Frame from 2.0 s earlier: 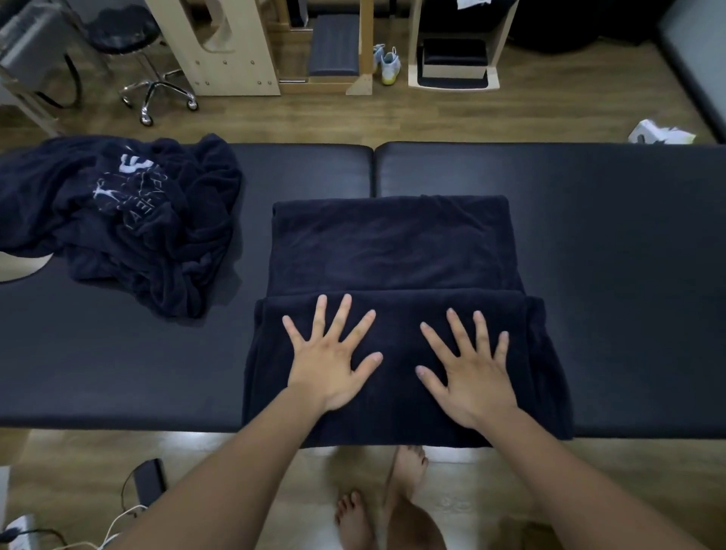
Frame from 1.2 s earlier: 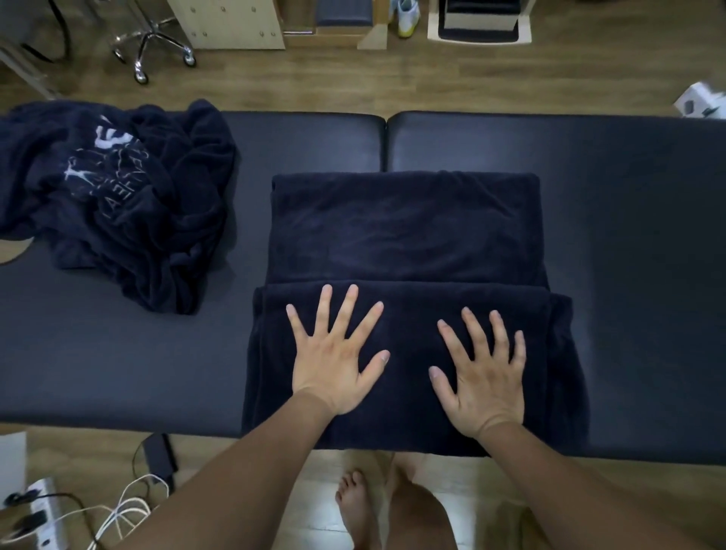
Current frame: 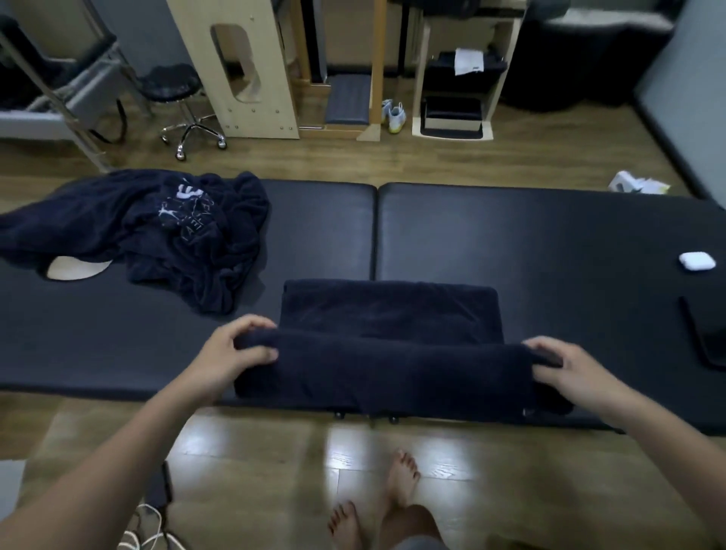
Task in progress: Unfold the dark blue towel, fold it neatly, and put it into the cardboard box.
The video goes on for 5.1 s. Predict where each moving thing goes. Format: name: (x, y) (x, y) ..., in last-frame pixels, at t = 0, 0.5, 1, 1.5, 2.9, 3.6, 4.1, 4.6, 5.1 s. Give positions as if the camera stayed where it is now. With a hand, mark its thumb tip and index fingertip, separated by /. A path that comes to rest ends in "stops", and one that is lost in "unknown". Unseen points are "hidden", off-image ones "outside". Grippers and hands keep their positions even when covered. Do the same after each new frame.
dark blue towel: (397, 354) (387, 343) (364, 370) (342, 374) (297, 350) (301, 355) (329, 366) (369, 370) (412, 380)
left hand: (278, 357)/(279, 335) (301, 308)/(288, 309) (342, 289)/(330, 261) (477, 283)/(482, 284) (455, 367)/(463, 351) (453, 307)/(437, 277) (467, 347)/(471, 310) (337, 300)/(319, 275) (319, 282)/(287, 262)
right hand: (520, 371)/(514, 359) (484, 315)/(493, 316) (466, 307)/(484, 302) (489, 299)/(494, 283) (475, 358)/(482, 352) (489, 345)/(484, 340) (474, 302)/(467, 304) (428, 310)/(436, 289) (422, 309)/(474, 286)

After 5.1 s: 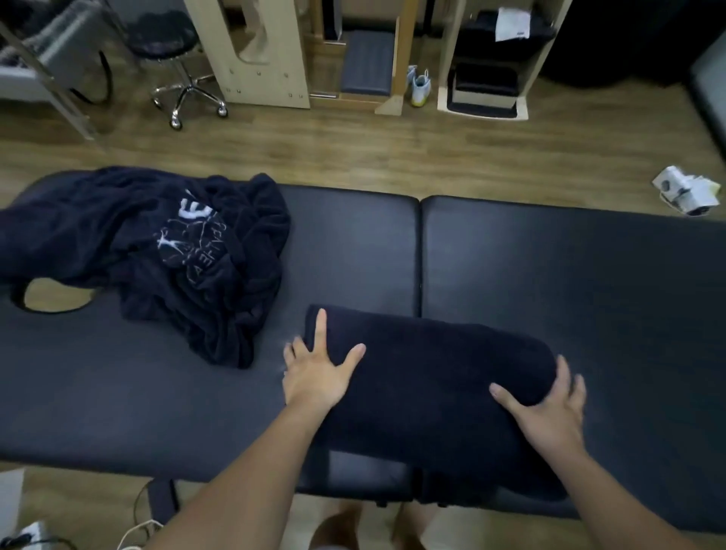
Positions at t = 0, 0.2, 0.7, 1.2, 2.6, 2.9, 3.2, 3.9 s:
dark blue towel: (433, 399) (437, 402) (434, 438) outside outside outside outside hidden
left hand: (361, 345)/(320, 312) (358, 351)/(299, 327) (394, 414)/(382, 412) outside outside outside outside outside
right hand: (490, 387)/(551, 356) (504, 385)/(561, 372) (571, 511)/(578, 516) outside outside outside outside outside

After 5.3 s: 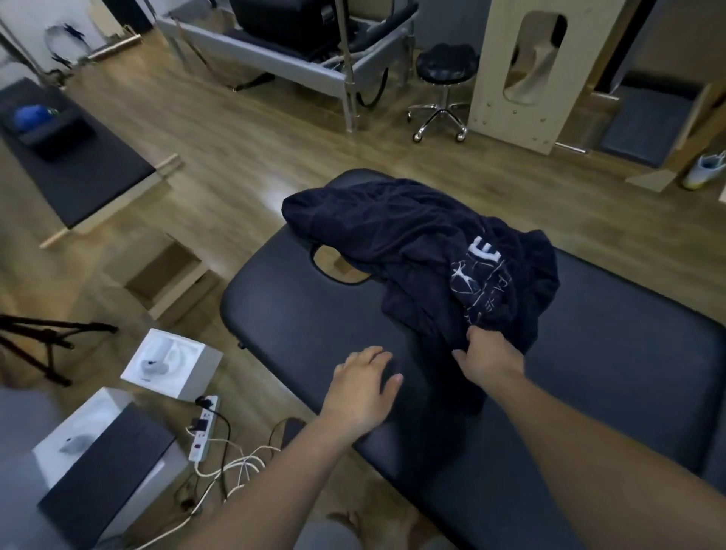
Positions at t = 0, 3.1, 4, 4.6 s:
dark blue towel: (442, 266) hidden hidden outside

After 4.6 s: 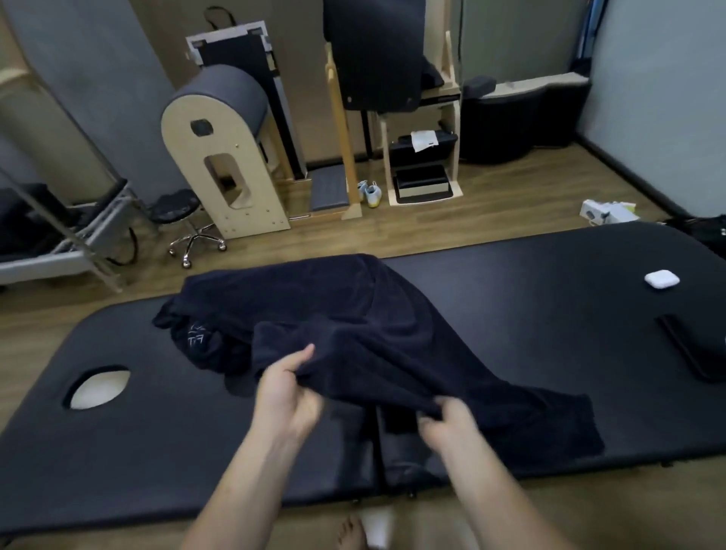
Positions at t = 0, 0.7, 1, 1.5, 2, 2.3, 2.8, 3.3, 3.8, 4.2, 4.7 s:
dark blue towel: (352, 346) (295, 309) (259, 299) (264, 291) (270, 290) (274, 289) (273, 285) (300, 237) outside outside hidden
left hand: (316, 350)/(330, 337) (270, 269)/(272, 267) (323, 304)/(326, 329) (305, 281)/(312, 285) (319, 290)/(333, 268) (338, 263)/(337, 259) (352, 260)/(355, 263) (212, 2)/(215, 21) outside unknown
right hand: (428, 401)/(430, 391) (436, 262)/(439, 252) (318, 315)/(329, 319) (325, 291)/(315, 284) (330, 286)/(317, 279) (354, 270)/(339, 256) (355, 275)/(337, 260) (427, 250)/(418, 250) outside unknown

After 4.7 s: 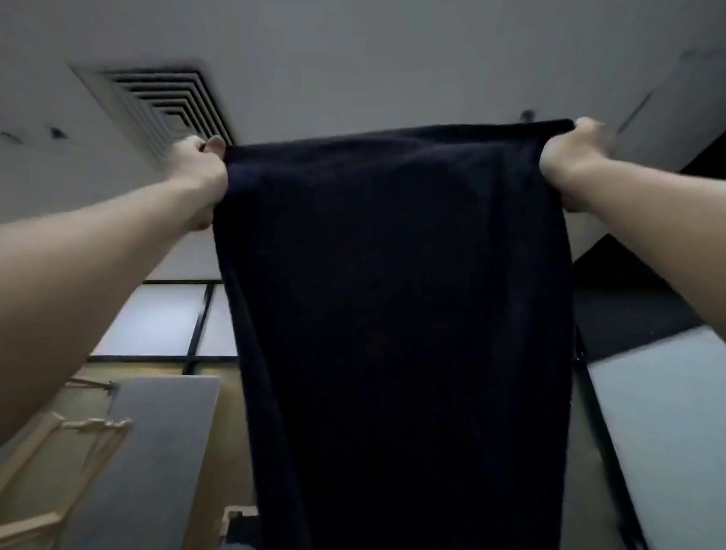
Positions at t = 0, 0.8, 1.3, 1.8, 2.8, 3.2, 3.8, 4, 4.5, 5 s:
dark blue towel: (403, 352) (395, 417) outside hidden hidden hidden hidden hidden hidden hidden
left hand: (219, 140)/(223, 168) (238, 237)/(248, 262) outside outside outside unknown
right hand: (549, 150)/(540, 145) (517, 248)/(523, 258) outside unknown

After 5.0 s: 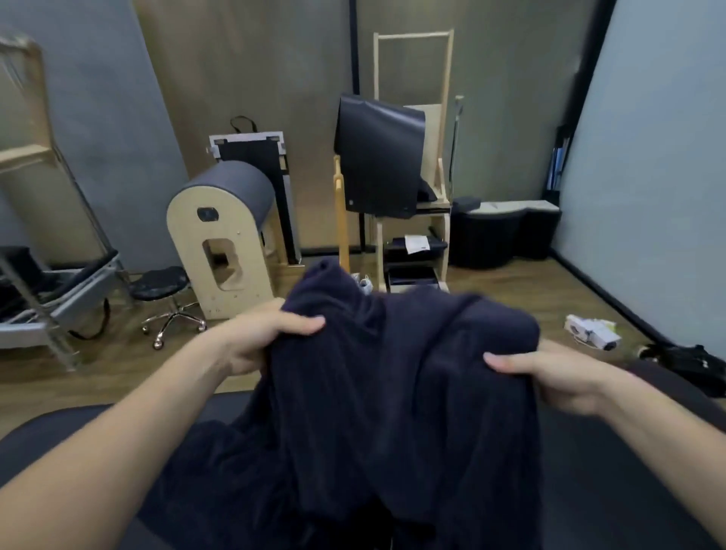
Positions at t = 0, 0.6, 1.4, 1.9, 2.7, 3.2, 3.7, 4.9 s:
dark blue towel: (380, 431) (397, 270) (398, 381) (357, 426) (339, 476) (396, 513) (385, 492) (377, 514)
left hand: (335, 335)/(341, 317) (231, 99)/(260, 115) (233, 261)/(244, 274) (316, 408)/(341, 406) (278, 476)/(286, 462) outside outside outside
right hand: (479, 360)/(460, 351) (602, 82)/(558, 92) (544, 242)/(535, 248) (417, 397)/(406, 390) (409, 470)/(427, 479) (606, 535)/(618, 547) (370, 523)/(369, 489) (367, 504)/(363, 465)

